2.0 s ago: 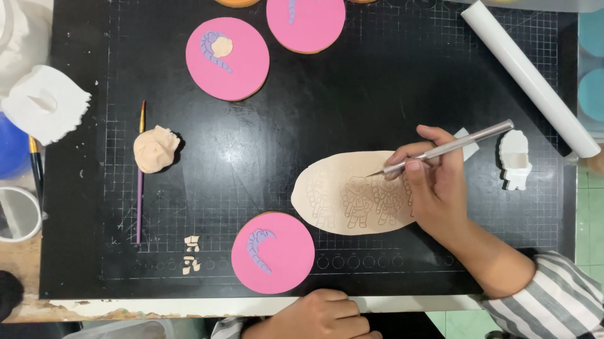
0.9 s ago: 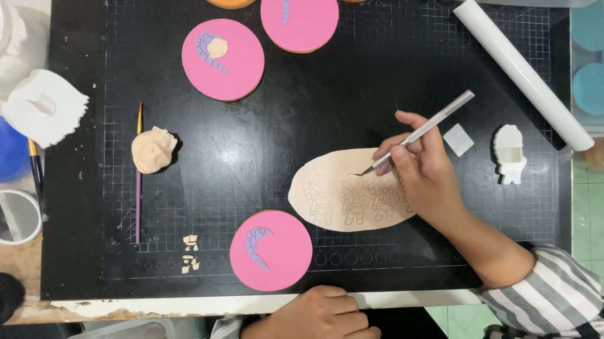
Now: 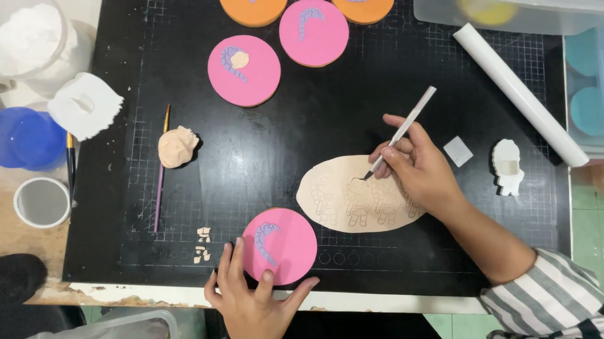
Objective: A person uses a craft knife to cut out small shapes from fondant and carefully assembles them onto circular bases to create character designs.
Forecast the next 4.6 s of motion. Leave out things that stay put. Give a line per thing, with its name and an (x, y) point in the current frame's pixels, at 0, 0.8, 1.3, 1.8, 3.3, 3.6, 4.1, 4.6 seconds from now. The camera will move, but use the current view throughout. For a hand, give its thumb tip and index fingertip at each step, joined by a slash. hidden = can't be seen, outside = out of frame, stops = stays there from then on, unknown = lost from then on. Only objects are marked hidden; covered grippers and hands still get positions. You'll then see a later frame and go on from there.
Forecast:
silver craft knife: (400, 133) (401, 130) (404, 131) (397, 135) (283, 182) (283, 181) (283, 184) (286, 185)
small peach fondant face cutout: (360, 186) (361, 184) (362, 184) (360, 187) (276, 246) stops
left hand: (320, 278)/(269, 263) (301, 277)/(266, 279) (314, 295)/(283, 269) (377, 233)/(352, 192) (279, 284)/(273, 267) (284, 281)/(274, 259) (287, 274)/(272, 249) (286, 277)/(273, 254)
right hand: (386, 148)/(384, 119) (387, 143)/(383, 118) (390, 144)/(389, 118) (380, 148)/(380, 127) (275, 206)/(267, 174) (274, 205)/(266, 174) (275, 212)/(264, 176) (277, 210)/(268, 177)

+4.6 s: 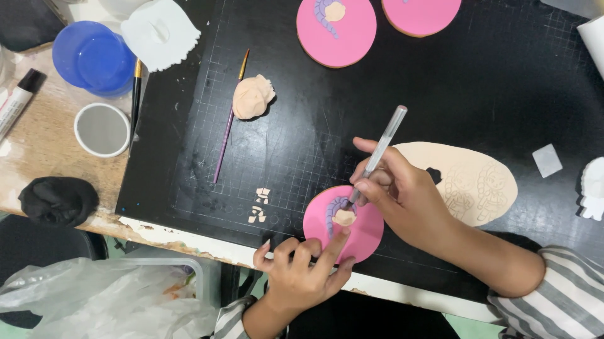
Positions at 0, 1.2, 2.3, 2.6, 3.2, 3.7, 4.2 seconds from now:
silver craft knife: (376, 157) (474, 231) (452, 257) (403, 303) (384, 298) stops
pink round base with purple braid: (343, 224) (350, 223) (351, 222) (351, 228) stops
left hand: (351, 252)/(342, 227) (343, 255)/(331, 246) (369, 258)/(333, 219) (369, 264)/(338, 235) (354, 270)/(328, 237) (355, 269)/(333, 236) (359, 269)/(334, 237)
right hand: (361, 182)/(354, 145) (418, 218)/(419, 215) (394, 249)/(415, 242) (376, 294)/(393, 299) (352, 277)/(373, 287) stops

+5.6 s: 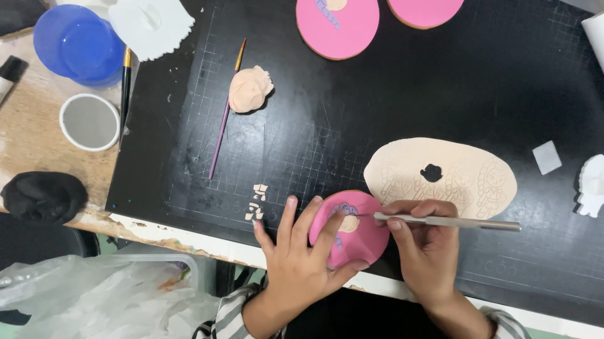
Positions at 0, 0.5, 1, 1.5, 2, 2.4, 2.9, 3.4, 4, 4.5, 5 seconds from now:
silver craft knife: (440, 221) (436, 220) (441, 222) (446, 217) (445, 270) (408, 290) (406, 288) (400, 285) (399, 282) (401, 279) (436, 273)
left hand: (371, 264)/(340, 212) (368, 265)/(341, 209) (369, 264)/(341, 209) (363, 258)/(335, 221) (355, 262)/(340, 257) (328, 289)/(317, 270) (332, 290)/(327, 254) (356, 274)/(347, 224) (359, 280)/(349, 225) (358, 272)/(346, 223) (351, 281)/(341, 228)
right hand: (396, 220)/(418, 216) (392, 219)/(414, 214) (397, 221)/(420, 216) (401, 221)/(422, 214) (403, 269)/(423, 267) (378, 274)/(395, 283) (378, 270)/(392, 280) (369, 272)/(385, 274) (374, 272)/(386, 272) (377, 267)/(385, 268) (444, 277)/(434, 258)

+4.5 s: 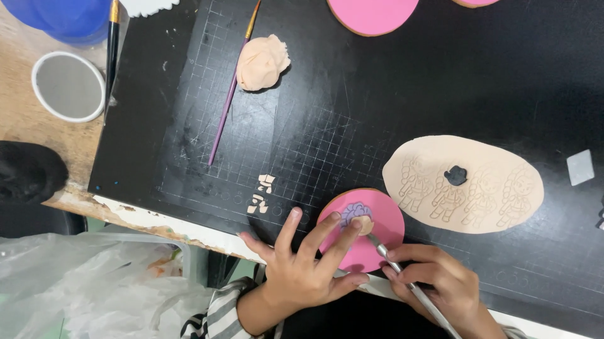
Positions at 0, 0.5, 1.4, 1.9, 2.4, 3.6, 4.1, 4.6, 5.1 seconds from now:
silver craft knife: (415, 290) (456, 288) (408, 246) (408, 248) (416, 282) (398, 302) (395, 300) (419, 303) (426, 294)
left hand: (370, 279)/(359, 225) (363, 290)/(354, 230) (348, 247)/(335, 236) (355, 252)/(351, 241) (351, 257)/(343, 235) (336, 246)/(340, 230) (340, 247)/(354, 233) (342, 251)/(354, 232) (346, 251)/(355, 227)
right hand: (389, 274)/(398, 276) (466, 294)/(453, 270) (364, 241)/(391, 234) (364, 246)/(392, 236) (411, 290)/(382, 259) (384, 293)/(372, 272) (380, 291)/(370, 271) (416, 308)/(398, 286) (422, 296)/(407, 273)

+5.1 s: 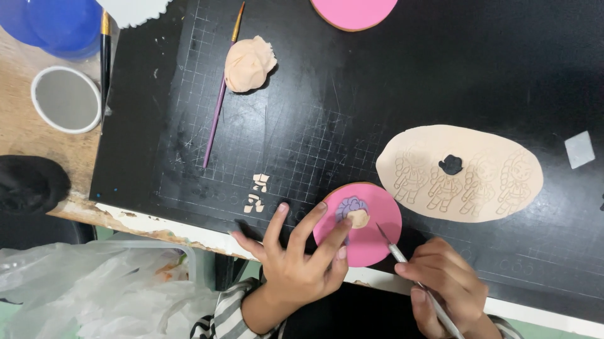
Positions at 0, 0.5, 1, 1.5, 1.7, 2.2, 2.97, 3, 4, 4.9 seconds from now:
silver craft knife: (422, 285) (418, 279) (420, 272) (415, 260) (411, 261) (412, 263) (407, 261) (407, 261) (388, 249) (399, 246)
left hand: (340, 247)/(348, 222) (340, 250)/(345, 224) (364, 251)/(361, 215) (372, 259)/(361, 218) (373, 256)/(362, 213) (364, 256)/(352, 212) (366, 256)/(353, 212) (367, 256)/(356, 213) (379, 274)/(344, 204) (385, 276)/(338, 200)
right hand: (418, 288)/(402, 265) (412, 281)/(400, 260) (409, 276)/(399, 253) (395, 260)/(392, 246) (391, 264)/(387, 247) (398, 276)/(396, 259) (388, 271)/(384, 250) (388, 271)/(384, 249) (365, 291)/(366, 233) (378, 286)/(379, 230)

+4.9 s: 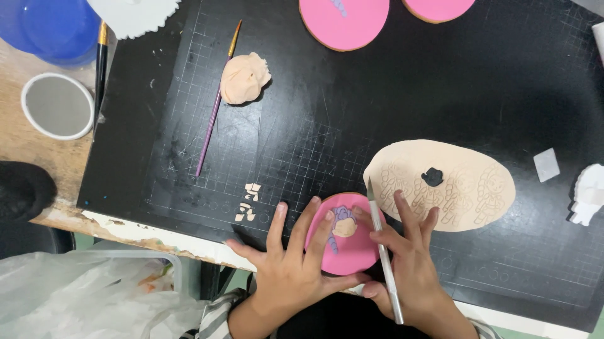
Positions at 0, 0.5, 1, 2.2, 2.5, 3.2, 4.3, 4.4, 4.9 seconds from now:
silver craft knife: (384, 252) (385, 255) (401, 279) (393, 276) (394, 276) (410, 265) (479, 258) (470, 241) (447, 221)
left hand: (371, 282)/(327, 209) (372, 273)/(328, 209) (372, 274)/(331, 216) (365, 273)/(331, 218) (365, 271)/(331, 218) (370, 287)/(335, 219) (367, 285)/(335, 227) (371, 285)/(334, 229) (366, 278)/(328, 225)
right hand: (364, 291)/(366, 238) (365, 295)/(367, 237) (397, 285)/(383, 261) (388, 279)/(377, 258) (388, 279)/(376, 259) (393, 290)/(381, 263) (471, 263)/(457, 243) (483, 246)/(451, 237) (411, 219)/(431, 216)

